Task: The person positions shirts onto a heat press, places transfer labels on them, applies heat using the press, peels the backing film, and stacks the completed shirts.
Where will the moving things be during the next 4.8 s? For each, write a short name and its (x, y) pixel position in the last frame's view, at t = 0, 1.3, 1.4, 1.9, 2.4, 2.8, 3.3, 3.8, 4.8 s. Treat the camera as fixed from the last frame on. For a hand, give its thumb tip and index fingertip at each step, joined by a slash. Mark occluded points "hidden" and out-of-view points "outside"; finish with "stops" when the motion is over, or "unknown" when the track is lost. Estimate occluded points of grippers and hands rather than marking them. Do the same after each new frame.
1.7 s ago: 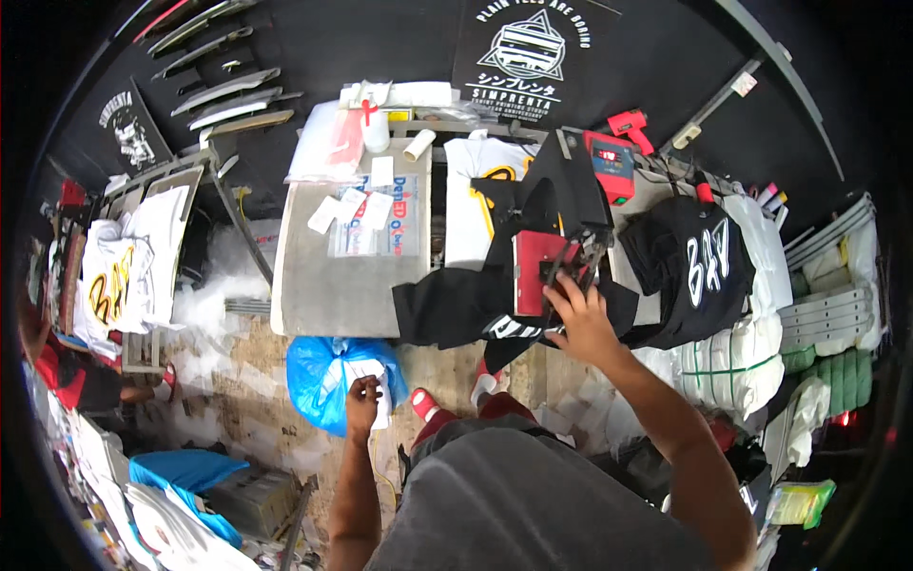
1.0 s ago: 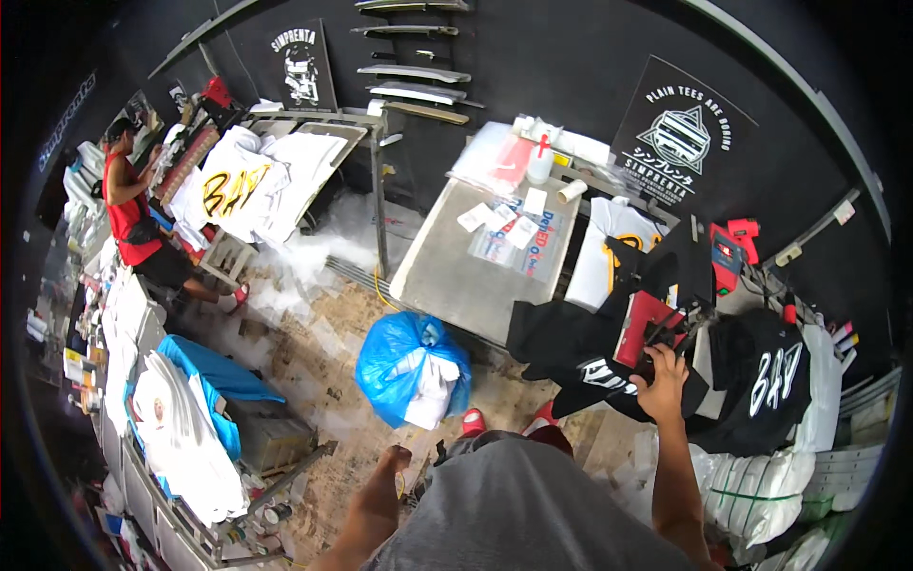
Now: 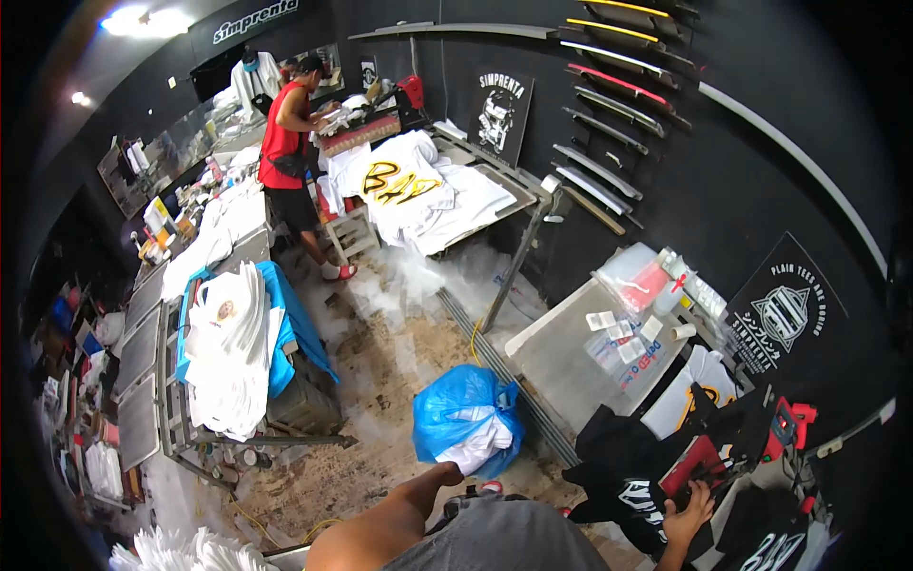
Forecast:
left hand: (468, 467)/(463, 472) (470, 470)/(465, 470) (472, 472)/(467, 471) (470, 470)/(466, 466) (472, 470)/(468, 462) (472, 469)/(469, 459) (474, 467)/(471, 454) (484, 457)/(480, 438) (488, 464)/(494, 453)

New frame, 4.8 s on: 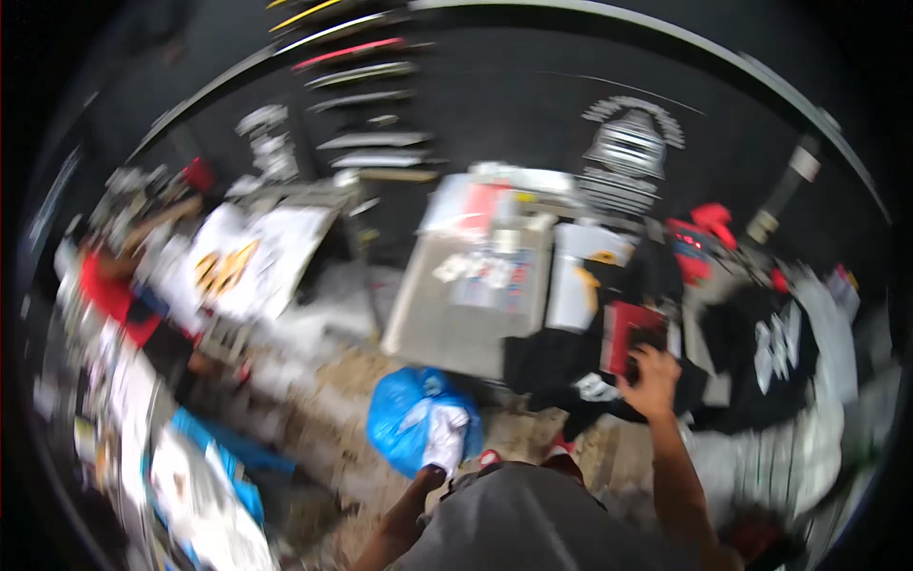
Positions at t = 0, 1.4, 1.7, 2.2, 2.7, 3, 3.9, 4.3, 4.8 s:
black T-shirt with white BAD print: (582, 368) (582, 368) (582, 368) (582, 368) (582, 368) (582, 368) (582, 368) (582, 368) (601, 381)
red and black swing-away heat press: (638, 337) (638, 333) (640, 334) (638, 335) (637, 337) (637, 338) (646, 340) (648, 338) (708, 298)
left hand: (457, 450)/(456, 437) (441, 458)/(441, 460) (446, 454)/(446, 457) (440, 461)/(440, 465) (441, 463)/(442, 468) (440, 464)/(441, 469) (444, 463)/(442, 467) (495, 406)/(494, 402) (560, 348)/(562, 331)
right hand: (624, 377)/(635, 351) (618, 372)/(631, 356) (617, 372)/(630, 356) (614, 374)/(631, 355) (619, 372)/(633, 356) (620, 371)/(633, 356) (645, 409)/(659, 381) (669, 209)/(683, 203) (704, 219)/(700, 201)

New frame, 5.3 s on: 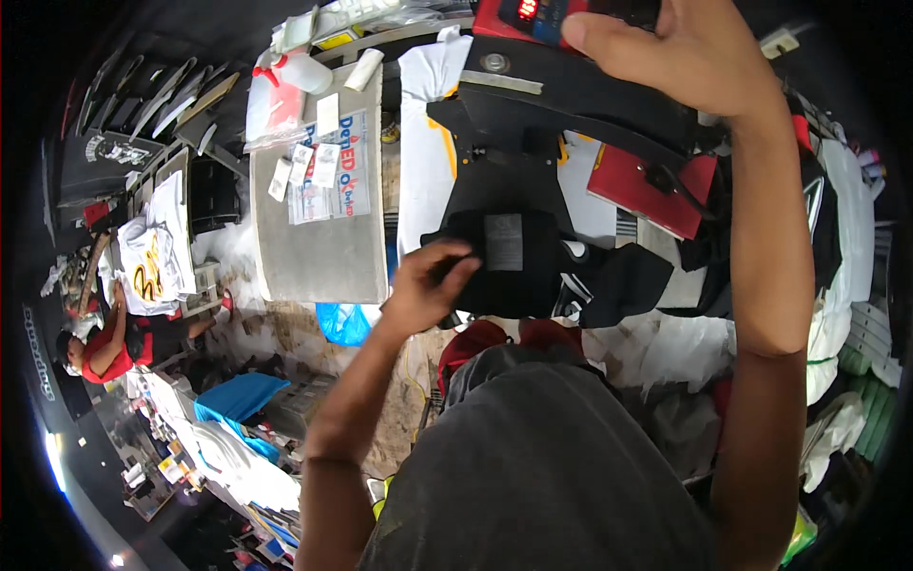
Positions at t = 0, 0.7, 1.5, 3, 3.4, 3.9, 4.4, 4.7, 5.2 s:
black T-shirt with white BAD print: (516, 278) (525, 280) (534, 281) (486, 254) stops
red and black swing-away heat press: (651, 186) (659, 187) (663, 192) (652, 186) (652, 186) (652, 186) (530, 264) (541, 221) (545, 212)
translucent label backing film: (504, 241) (504, 241) (504, 241) (506, 236) (481, 332) hidden hidden hidden hidden
left hand: (466, 265)/(465, 255) (497, 287)/(515, 249) (505, 241)/(507, 237) (333, 293)/(326, 278) (380, 349)/(376, 342) (364, 365)/(364, 361) (382, 357)/(382, 354) (392, 337)/(394, 335) (396, 355)/(396, 358)
right hand: (592, 56)/outside (568, 62)/outside (567, 38)/outside (527, 216)/(530, 201) (501, 340)/(508, 326) outside (563, 491)/(614, 451) (487, 351)/(480, 295) (493, 325)/(489, 280)

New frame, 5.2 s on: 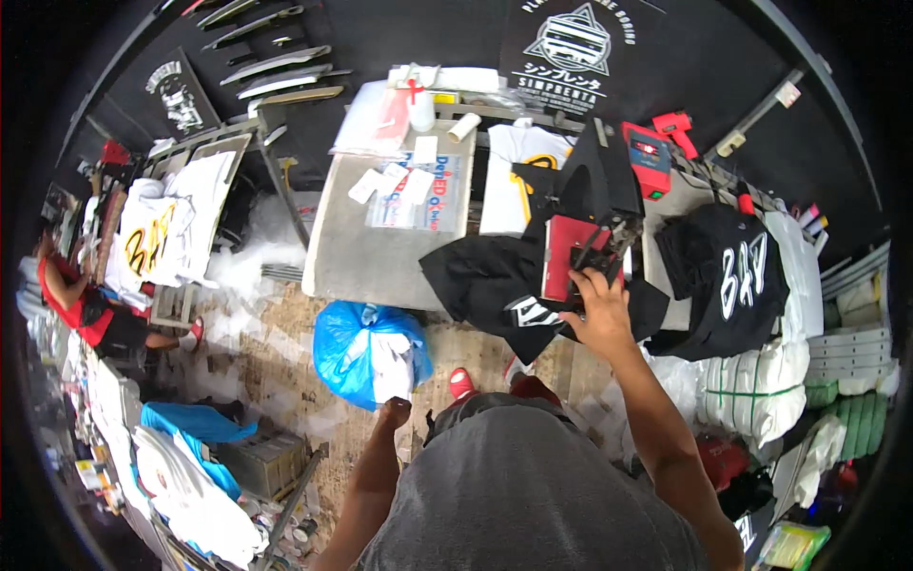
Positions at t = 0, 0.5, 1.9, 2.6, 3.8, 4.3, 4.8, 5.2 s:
left hand: (407, 400)/(406, 404) (415, 387)/(413, 389) (419, 394)/(405, 390) (418, 397)/(409, 396) (424, 443)/(425, 441) (417, 432)/(420, 431) (417, 430)/(419, 430) (407, 389)/(408, 390)
right hand: (567, 314)/(574, 270) (567, 312)/(576, 278) (565, 310)/(574, 277) (565, 308)/(575, 277) (505, 279)/(505, 245) (475, 264)/(470, 231) (452, 216)/(442, 190) (614, 111)/(618, 89)

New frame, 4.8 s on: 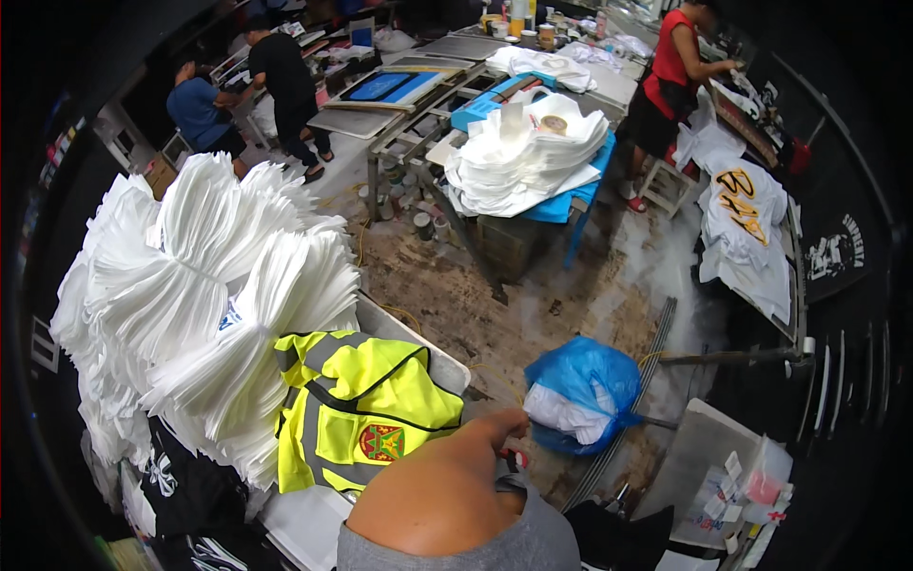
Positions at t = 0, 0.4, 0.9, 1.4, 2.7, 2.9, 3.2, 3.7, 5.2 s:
black T-shirt with white BAD print: (619, 538) (619, 538) outside outside outside outside outside outside outside
left hand: (513, 427)/(509, 427) (568, 449)/(563, 446) (648, 570)/(649, 566) outside outside outside outside outside outside

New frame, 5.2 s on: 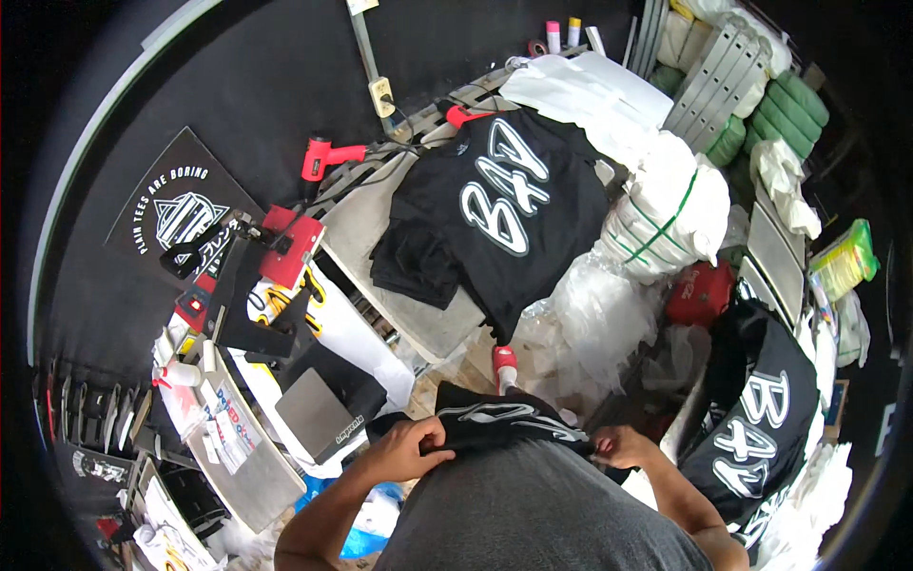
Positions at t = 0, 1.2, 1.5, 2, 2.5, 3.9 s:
black T-shirt with white BAD print: (499, 421) (435, 411) (445, 412) (405, 424) (417, 404) (496, 222)
left hand: (448, 453)/(433, 442) (422, 371)/(424, 351) (450, 421)/(435, 392) (335, 413)/(331, 409) (309, 391)/(306, 386) (396, 220)/(385, 209)
right hand: (601, 451)/(599, 440) (463, 356)/(462, 348) (529, 285)/(520, 272) (562, 336)/(550, 324) (582, 283)/(576, 265) (543, 142)/(541, 132)

